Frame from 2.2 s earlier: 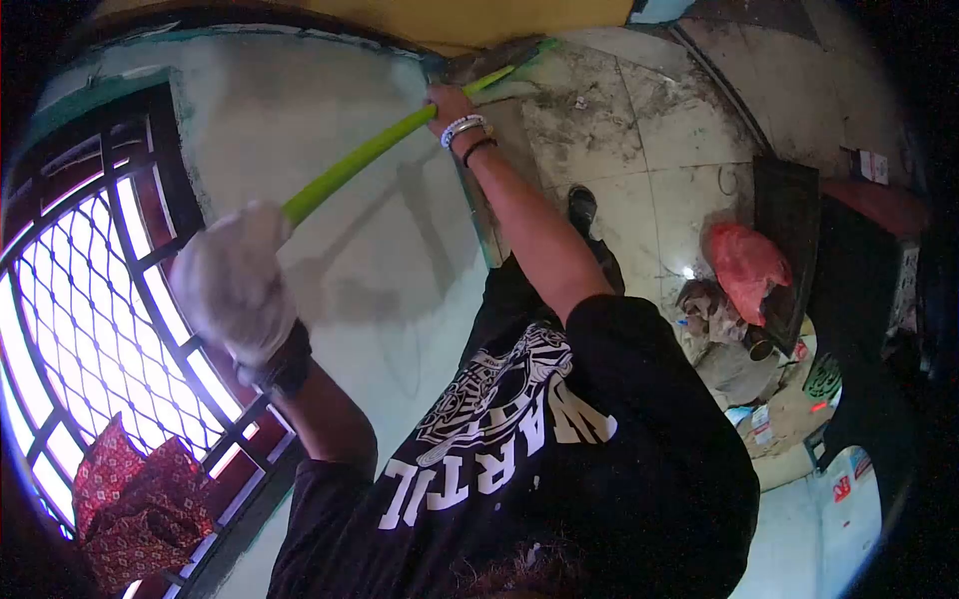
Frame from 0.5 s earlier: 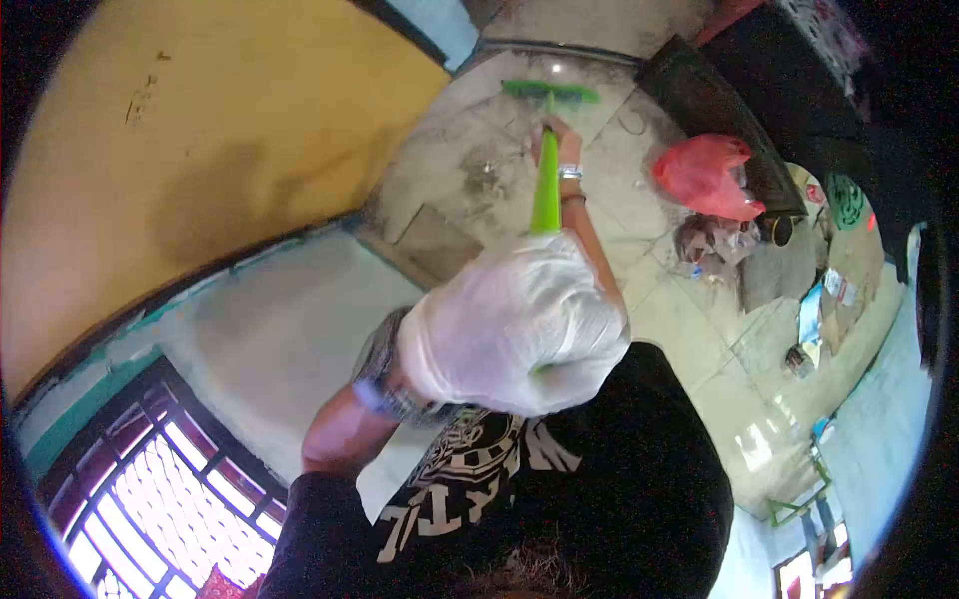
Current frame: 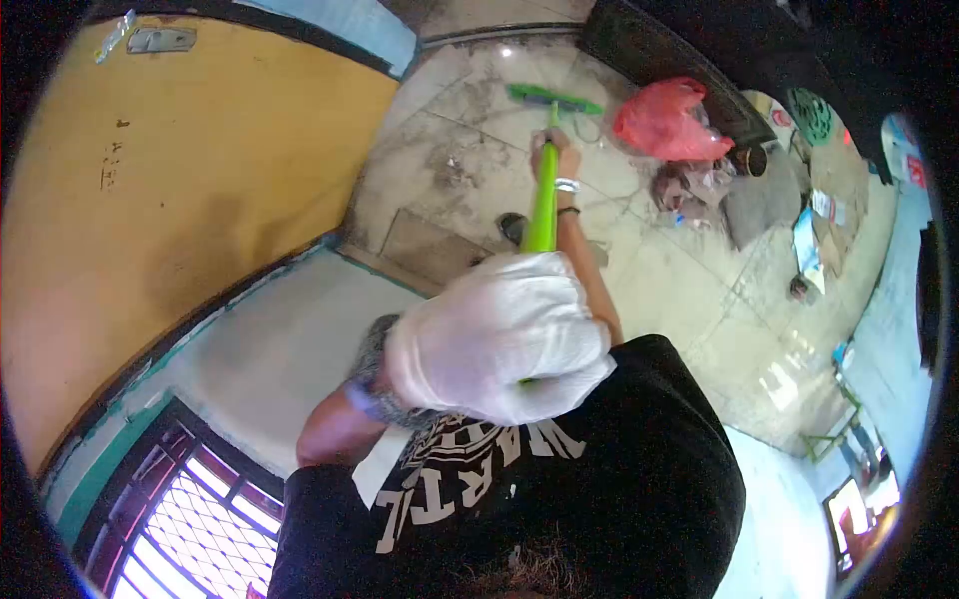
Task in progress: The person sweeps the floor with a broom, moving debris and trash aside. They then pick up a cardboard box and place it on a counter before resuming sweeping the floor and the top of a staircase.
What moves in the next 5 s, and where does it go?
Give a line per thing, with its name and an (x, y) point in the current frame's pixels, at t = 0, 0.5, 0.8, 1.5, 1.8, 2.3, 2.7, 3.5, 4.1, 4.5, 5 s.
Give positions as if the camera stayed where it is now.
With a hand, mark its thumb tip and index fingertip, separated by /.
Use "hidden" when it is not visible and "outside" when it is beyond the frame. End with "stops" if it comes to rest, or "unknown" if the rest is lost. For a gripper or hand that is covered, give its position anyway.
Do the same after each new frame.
green long-handled broom: (548, 168) (369, 276) (409, 287) (373, 328) (412, 352) (491, 338) (464, 317) (449, 301) (517, 273) (605, 285) (599, 230)
left hand: (588, 366)/(586, 350) (360, 412)/(362, 424) (292, 451)/(304, 458) (272, 499)/(288, 500) (338, 475)/(345, 504) (332, 538)/(349, 534) (286, 473)/(293, 482) (250, 410)/(263, 408) (367, 247)/(370, 277) (789, 266)/(730, 269) (814, 109)/(755, 70)
right hand: (534, 138)/(539, 134) (365, 247)/(369, 240) (428, 241)/(430, 233) (398, 286)/(394, 278) (417, 316)/(418, 310) (489, 287)/(491, 279) (465, 276)/(469, 264) (463, 269)/(473, 256) (515, 256)/(530, 249) (568, 243)/(573, 247) (564, 197)/(568, 205)

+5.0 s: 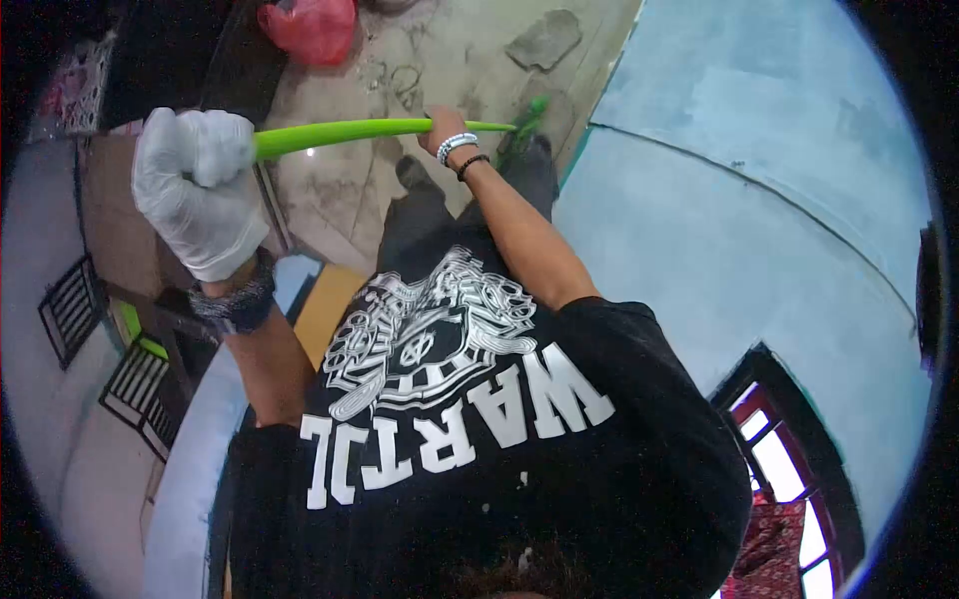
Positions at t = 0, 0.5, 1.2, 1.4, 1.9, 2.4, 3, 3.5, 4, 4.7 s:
green long-handled broom: (408, 126) (432, 99) (477, 226) (506, 285) (533, 332) (543, 265) (569, 272) (582, 230) (607, 147) (600, 126)
left hand: (142, 130)/(159, 188) (229, 73)/(234, 139) (304, 158)/(297, 241) (443, 256)/(387, 321) (702, 304)/(642, 320) (697, 128)/(629, 147) (834, 219)/(766, 255) (841, 129)/(762, 152) outside unknown
right hand: (410, 130)/(418, 123) (426, 107)/(433, 102) (451, 219)/(458, 213) (465, 257)/(475, 256) (492, 292)/(496, 294) (500, 230)/(508, 230) (512, 215)/(524, 216) (530, 179)/(538, 180) (549, 113)/(561, 116) (547, 104)/(557, 107)

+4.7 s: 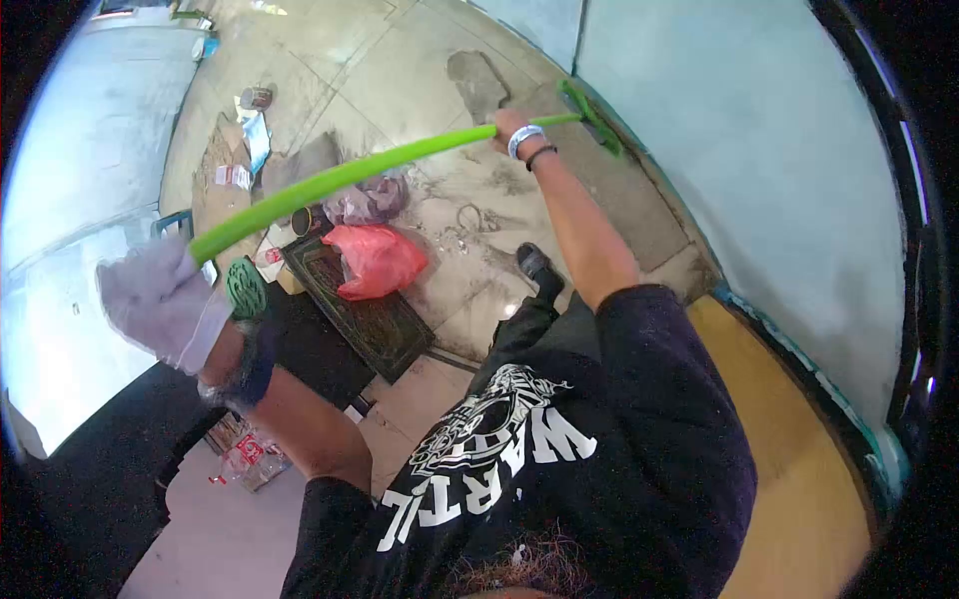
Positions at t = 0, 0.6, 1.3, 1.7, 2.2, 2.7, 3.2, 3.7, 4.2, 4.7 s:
green long-handled broom: (468, 135) (418, 118) (395, 110) (416, 131) (410, 186) (489, 224) (586, 291) (685, 388) (713, 357) (702, 401)
left hand: (107, 256)/(135, 300) (142, 361)/(192, 375) (223, 343)/(248, 363) (192, 362)/(238, 377) (234, 398)/(269, 414) (261, 397)/(288, 423) (320, 404)/(347, 423) (649, 497)/(603, 503) (799, 426)/(769, 440) (752, 519)/(708, 534)
right hand: (492, 140)/(499, 131) (438, 116)/(440, 108) (428, 95)/(429, 90) (453, 107)/(454, 103) (446, 141)/(447, 138) (517, 199)/(519, 194) (597, 260)/(602, 257) (678, 328)/(677, 335) (677, 315)/(684, 311) (672, 330)/(674, 332)

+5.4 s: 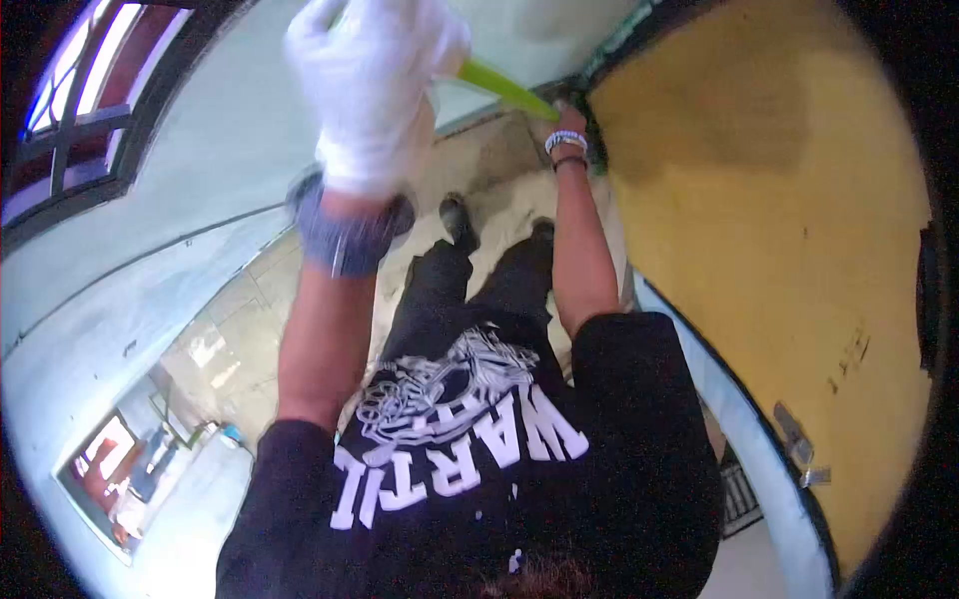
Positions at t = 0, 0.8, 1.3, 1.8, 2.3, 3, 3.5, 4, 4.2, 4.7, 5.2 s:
green long-handled broom: (533, 105) (643, 64) (707, 103) (747, 224) (618, 367) (516, 273) (547, 268) (522, 236) (507, 246) (576, 426) (557, 458)
right hand: (541, 112)/(552, 110) (559, 155)/(565, 157) (574, 194)/(579, 199) (336, 537)/(362, 543) unknown

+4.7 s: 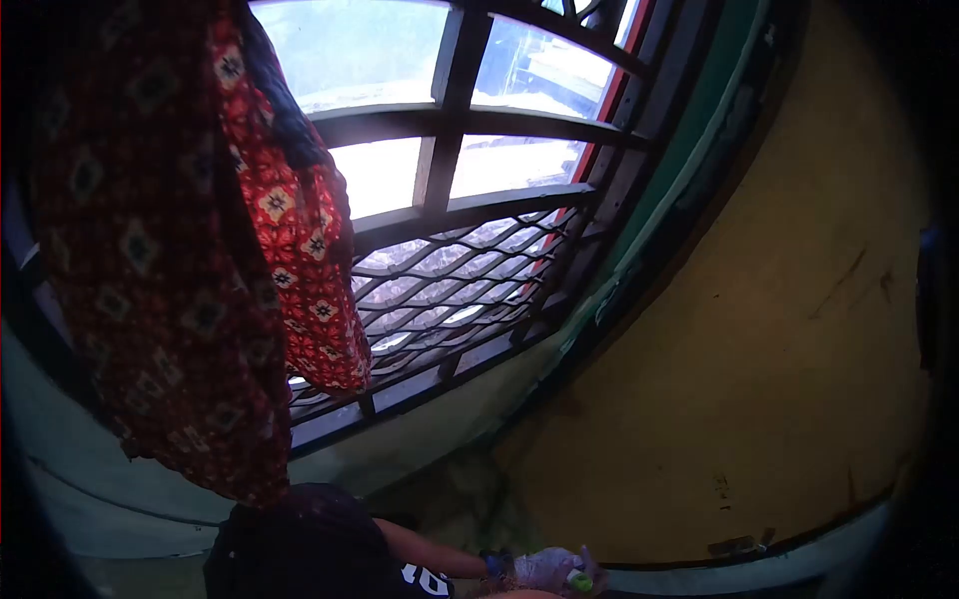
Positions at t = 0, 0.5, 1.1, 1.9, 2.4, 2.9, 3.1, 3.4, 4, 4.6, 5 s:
green long-handled broom: (575, 578) (575, 589) (517, 598) (537, 582) (560, 583) (546, 598) outside outside outside outside outside
left hand: (591, 576)/(589, 579) (571, 588)/(577, 581) outside/(519, 596) (514, 588)/(517, 584) (544, 587)/(545, 582) outside/(527, 598) outside outside outside outside outside
right hand: (556, 561)/(582, 554) outside/(604, 588) outside outside outside outside outside outside outside outside outside

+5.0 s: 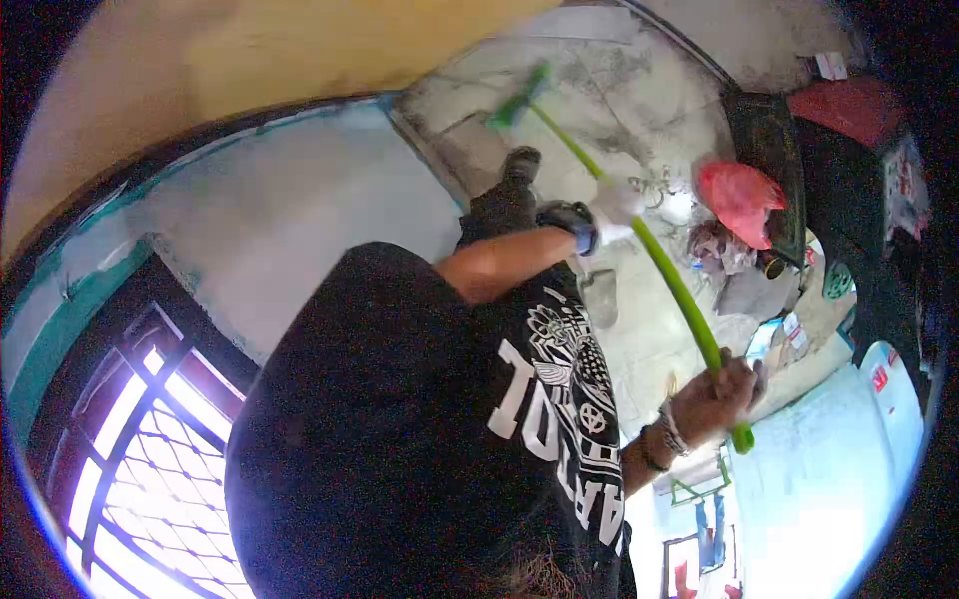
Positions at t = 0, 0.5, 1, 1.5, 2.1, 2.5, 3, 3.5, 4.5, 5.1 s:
green long-handled broom: (640, 229) (632, 243) (715, 338) (681, 252) (769, 226) (779, 187) (771, 221) (771, 239) (771, 171) (724, 187)
left hand: (646, 221)/(638, 219) (630, 222)/(623, 219) (710, 311)/(708, 306) (663, 229)/(667, 221) (730, 211)/(729, 204) (742, 172)/(742, 170) (732, 202)/(732, 198) (738, 219)/(738, 213) (730, 160)/(727, 153) (681, 176)/(682, 167)
right hand: (750, 374)/(751, 366) (741, 382)/(741, 380) (754, 478)/(759, 475) (743, 383)/(744, 377) (846, 378)/(846, 372) (844, 331)/(843, 324) (822, 380)/(825, 371) (791, 375)/(792, 374) (853, 313)/(853, 309) (825, 331)/(827, 327)

